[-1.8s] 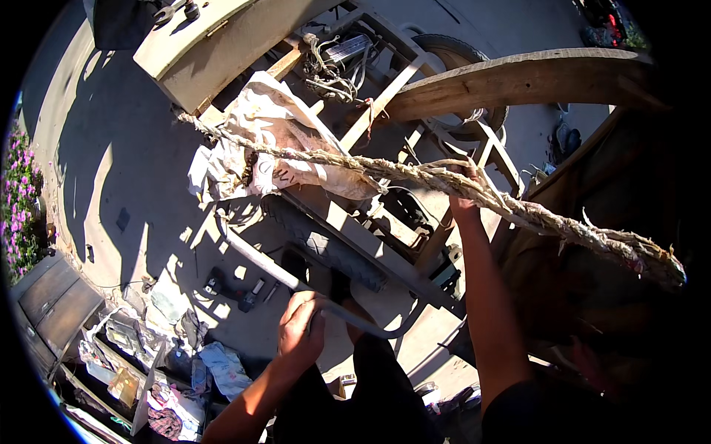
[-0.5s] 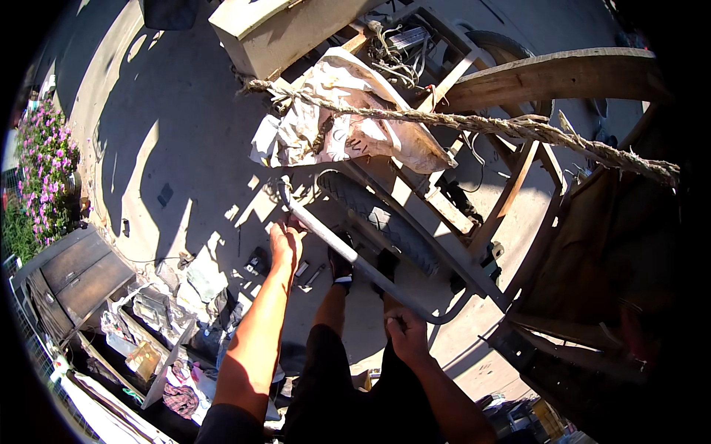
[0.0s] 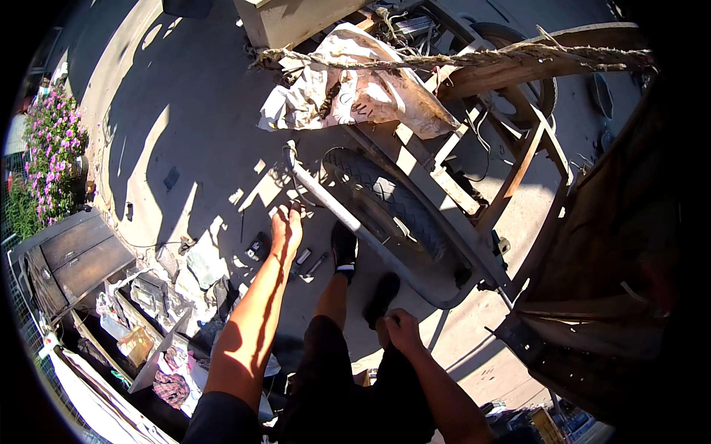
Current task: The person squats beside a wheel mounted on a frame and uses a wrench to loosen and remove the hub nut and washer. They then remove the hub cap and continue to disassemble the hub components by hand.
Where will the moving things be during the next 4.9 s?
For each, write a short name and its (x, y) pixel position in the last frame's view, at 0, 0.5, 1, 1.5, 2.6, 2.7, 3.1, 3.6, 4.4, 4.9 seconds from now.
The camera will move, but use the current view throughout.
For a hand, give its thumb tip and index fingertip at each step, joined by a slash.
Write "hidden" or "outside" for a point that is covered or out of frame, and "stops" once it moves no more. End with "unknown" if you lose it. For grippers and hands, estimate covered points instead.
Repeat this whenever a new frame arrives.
left hand: (296, 206)/(298, 212) (335, 243)/(337, 244) (326, 236)/(330, 238) (258, 290)/(261, 289) (348, 194)/(348, 192) stops
right hand: (389, 317)/(389, 315) (406, 296)/(406, 296) (387, 284)/(385, 289) (396, 298)/(395, 301) (365, 216)/(358, 213) (364, 214)/(357, 212) (358, 205)/(353, 210) (354, 198)/(351, 200) stops

